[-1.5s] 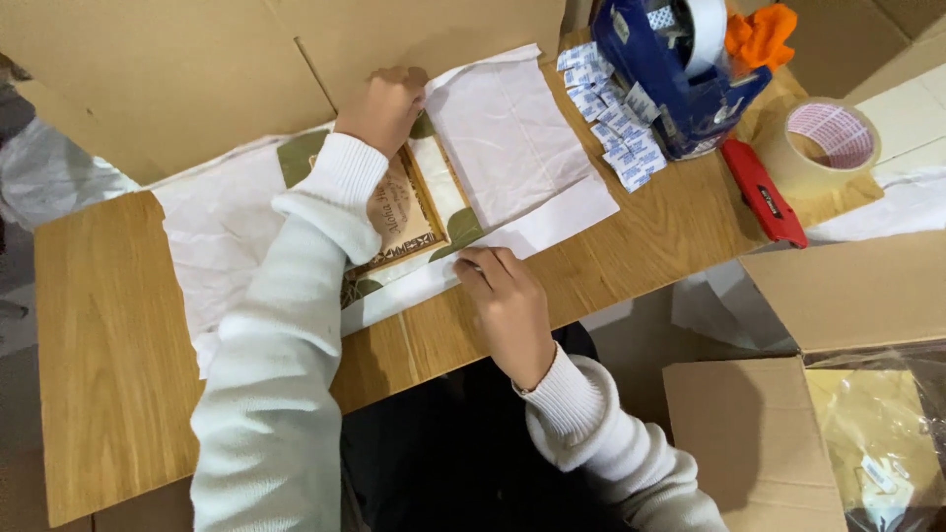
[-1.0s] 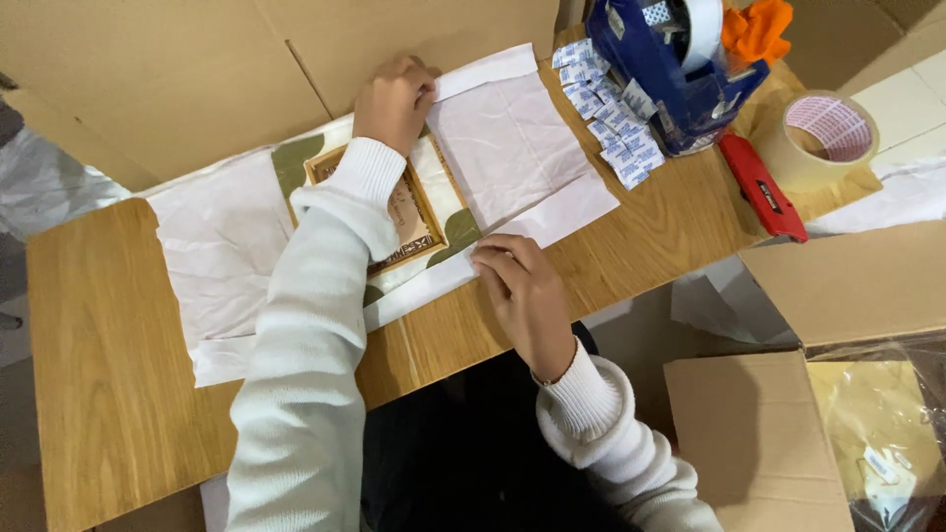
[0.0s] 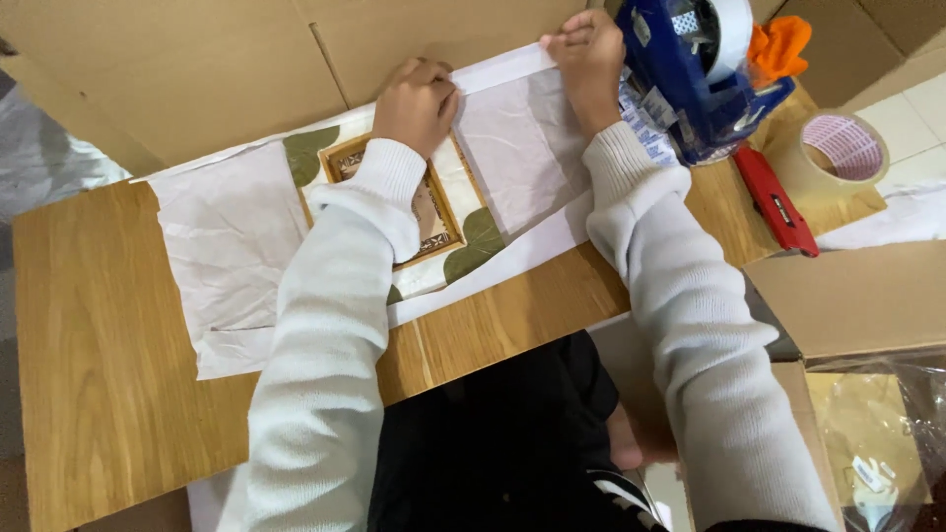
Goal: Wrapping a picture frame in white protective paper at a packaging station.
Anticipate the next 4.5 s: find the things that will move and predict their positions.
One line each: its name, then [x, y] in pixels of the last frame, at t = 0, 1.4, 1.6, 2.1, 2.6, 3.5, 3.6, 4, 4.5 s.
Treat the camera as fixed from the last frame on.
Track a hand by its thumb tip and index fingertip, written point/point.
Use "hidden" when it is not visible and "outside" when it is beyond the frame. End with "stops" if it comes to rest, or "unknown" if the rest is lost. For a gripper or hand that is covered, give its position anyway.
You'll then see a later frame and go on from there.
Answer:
white wrapping paper: [500, 170] [498, 164] [496, 161] [502, 157] [506, 152] [511, 160] [512, 159] [512, 160] [504, 163]
left hand: [454, 92]/[450, 91] [447, 81]/[446, 83] [454, 83]/[442, 85] [437, 103]/[435, 89] [472, 242]/[472, 98] [460, 260]/[478, 117] [460, 258]/[478, 116] [468, 245]/[476, 101] [436, 98]/[437, 95]
right hand: [550, 32]/[566, 29] [484, 274]/[534, 183] [459, 265]/[530, 180] [462, 221]/[547, 154] [467, 217]/[557, 153] [541, 223]/[570, 187] [549, 217]/[568, 191] [527, 251]/[584, 189] [509, 252]/[524, 230]

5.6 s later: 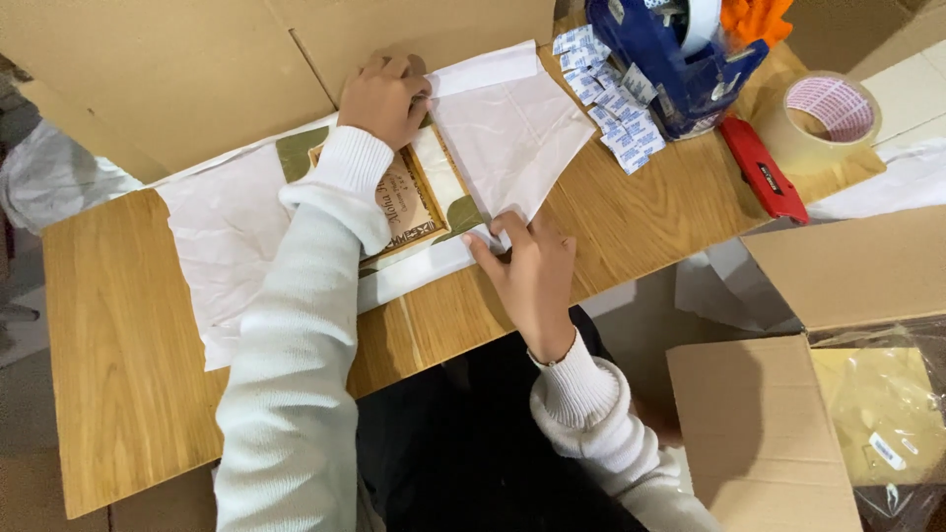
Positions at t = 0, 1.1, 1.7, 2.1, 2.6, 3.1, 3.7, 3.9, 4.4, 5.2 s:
white wrapping paper: [480, 155] [464, 143] [462, 139] [433, 174] [426, 178] [415, 183] [403, 178] [393, 178] [388, 188] [392, 194]
left hand: [426, 100]/[424, 94] [423, 68]/[412, 101] [418, 91]/[432, 80] [428, 18]/[419, 44] [368, 4]/[410, 63] outside/[408, 56] [376, 52]/[392, 56] [345, 71]/[361, 81] [335, 106]/[339, 107] [346, 107]/[329, 91]
right hand: [469, 236]/[495, 238] [466, 254]/[468, 253] [487, 260]/[461, 245] [488, 260]/[460, 251] [474, 263]/[452, 252] [486, 270]/[453, 271] [463, 281]/[452, 277] [463, 283]/[450, 277] [465, 286]/[450, 275] [470, 281]/[460, 275]

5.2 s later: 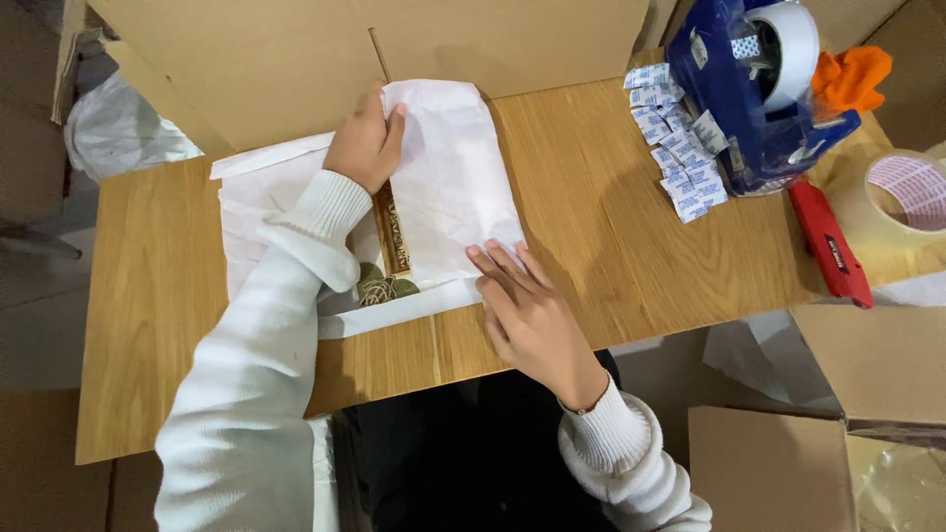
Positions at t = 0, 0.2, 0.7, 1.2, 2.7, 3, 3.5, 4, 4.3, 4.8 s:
left hand: [399, 106]/[385, 88] [400, 108]/[390, 95] [385, 99]/[386, 103] [377, 102]/[359, 121] [416, 171]/[388, 139] [427, 251]/[406, 138] [418, 235]/[403, 139] [391, 284]/[408, 142] [399, 294]/[413, 151] [397, 301]/[414, 147]
right hand: [492, 300]/[482, 292] [490, 299]/[482, 290] [478, 297]/[471, 255] [475, 295]/[460, 271] [461, 316]/[439, 284] [452, 309]/[443, 281] [426, 292]/[454, 258] [438, 280]/[460, 252] [439, 277]/[461, 251] [437, 282]/[434, 275]

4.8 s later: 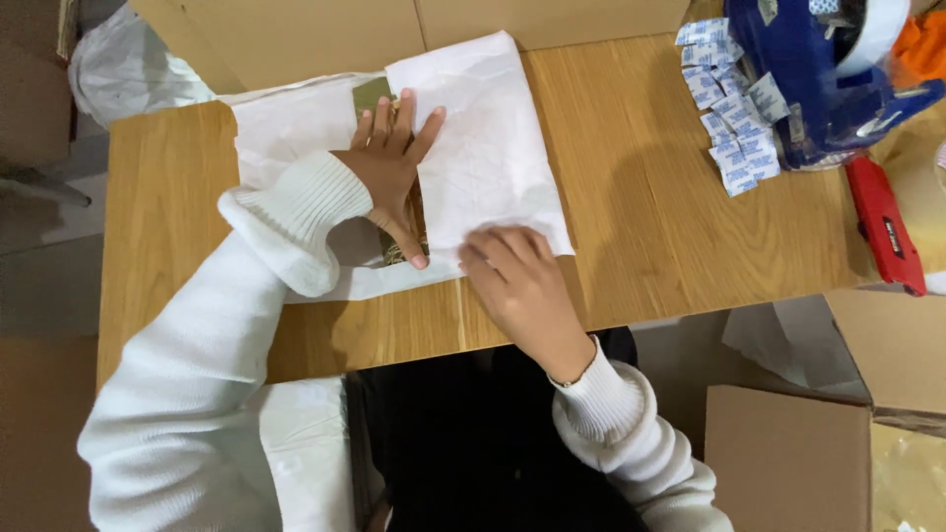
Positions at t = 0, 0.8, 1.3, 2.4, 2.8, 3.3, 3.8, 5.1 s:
white wrapping paper: [451, 170] [437, 169] [427, 167] [432, 168] [427, 168] [430, 175] [415, 257] [422, 267]
picture frame with green leaf corners: [402, 236] [402, 236] [402, 236] [402, 236] [402, 236] [354, 179] [363, 224] [379, 225]
left hand: [421, 275]/[444, 112] [439, 290]/[452, 269] [451, 283]/[453, 266] [436, 276]/[450, 253] [436, 276]/[448, 255] [435, 285]/[444, 271] [312, 330]/[331, 310] [346, 354]/[359, 338]
right hand: [467, 259]/[466, 252] [465, 273]/[460, 266] [485, 60]/[459, 33] [436, 59]/[443, 42] [412, 56]/[416, 49] [413, 68]/[424, 62] [506, 178]/[518, 165] [534, 222]/[530, 205]

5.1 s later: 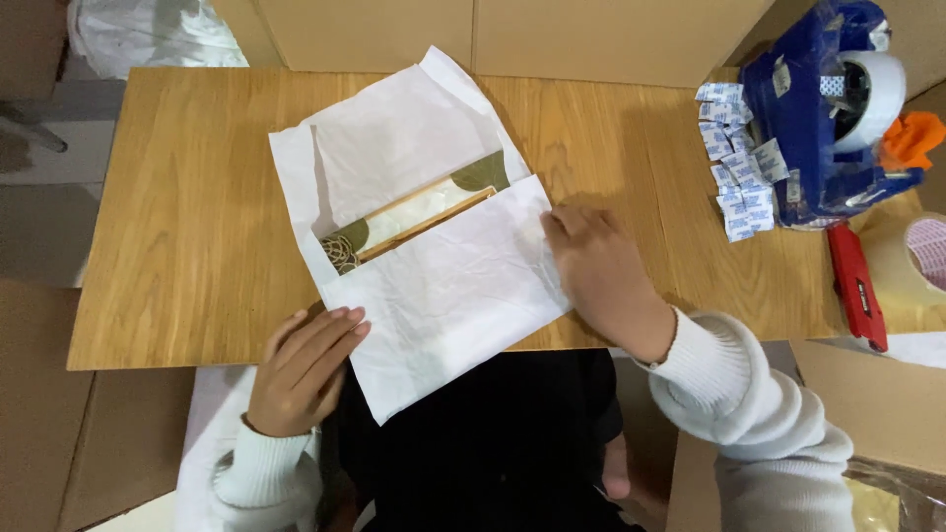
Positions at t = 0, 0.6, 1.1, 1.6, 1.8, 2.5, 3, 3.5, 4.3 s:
white wrapping paper: [436, 266] [473, 274] [395, 270] [374, 225] [439, 325] [506, 300] [505, 283] [513, 280] [489, 252]
picture frame with green leaf corners: [421, 217] [432, 259] [453, 226] [457, 225] [406, 174] [424, 196] [415, 191] [465, 185] [501, 202]
left hand: [350, 342]/[369, 327] [522, 378]/[516, 356] [563, 305]/[570, 291] [549, 299]/[552, 297] [515, 271]/[540, 281] [533, 259]/[555, 257] [562, 232]/[574, 226] [582, 206]/[588, 202] [390, 167]/[381, 149]
right hand: [546, 240]/[544, 223] [490, 184]/[483, 167] [405, 172]/[425, 138] [413, 185]/[430, 135] [409, 199]/[436, 143] [444, 206]/[421, 155] [436, 204]/[400, 148] [503, 126]/[469, 104] [523, 167]/[503, 141]

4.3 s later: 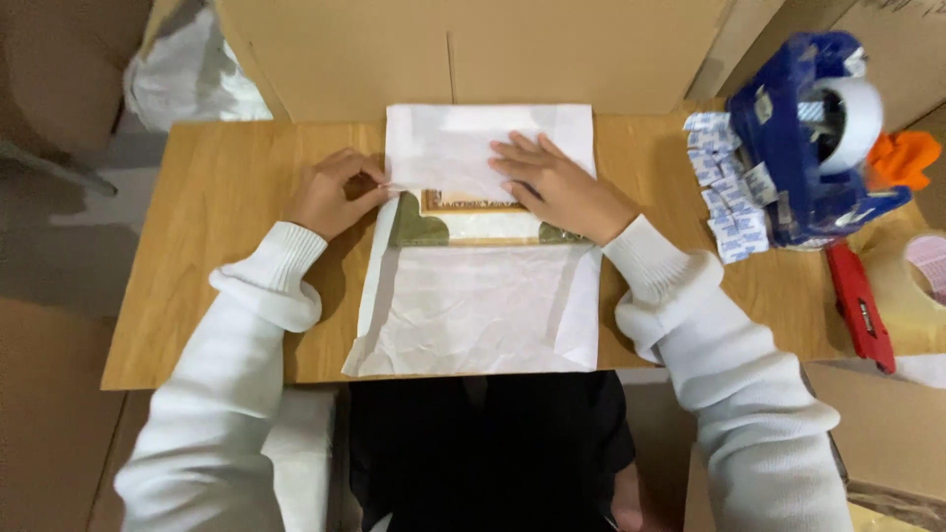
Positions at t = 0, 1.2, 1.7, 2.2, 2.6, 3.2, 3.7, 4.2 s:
left hand: [390, 191]/[381, 175] [389, 238]/[415, 230] [391, 237]/[406, 224] stops
right hand: [507, 187]/[490, 164] [543, 175]/[514, 167] [592, 189]/[586, 186] [585, 208]/[589, 206] [590, 211]/[574, 204] [588, 234]/[580, 216] [604, 239]/[580, 215] [591, 234]/[573, 218]

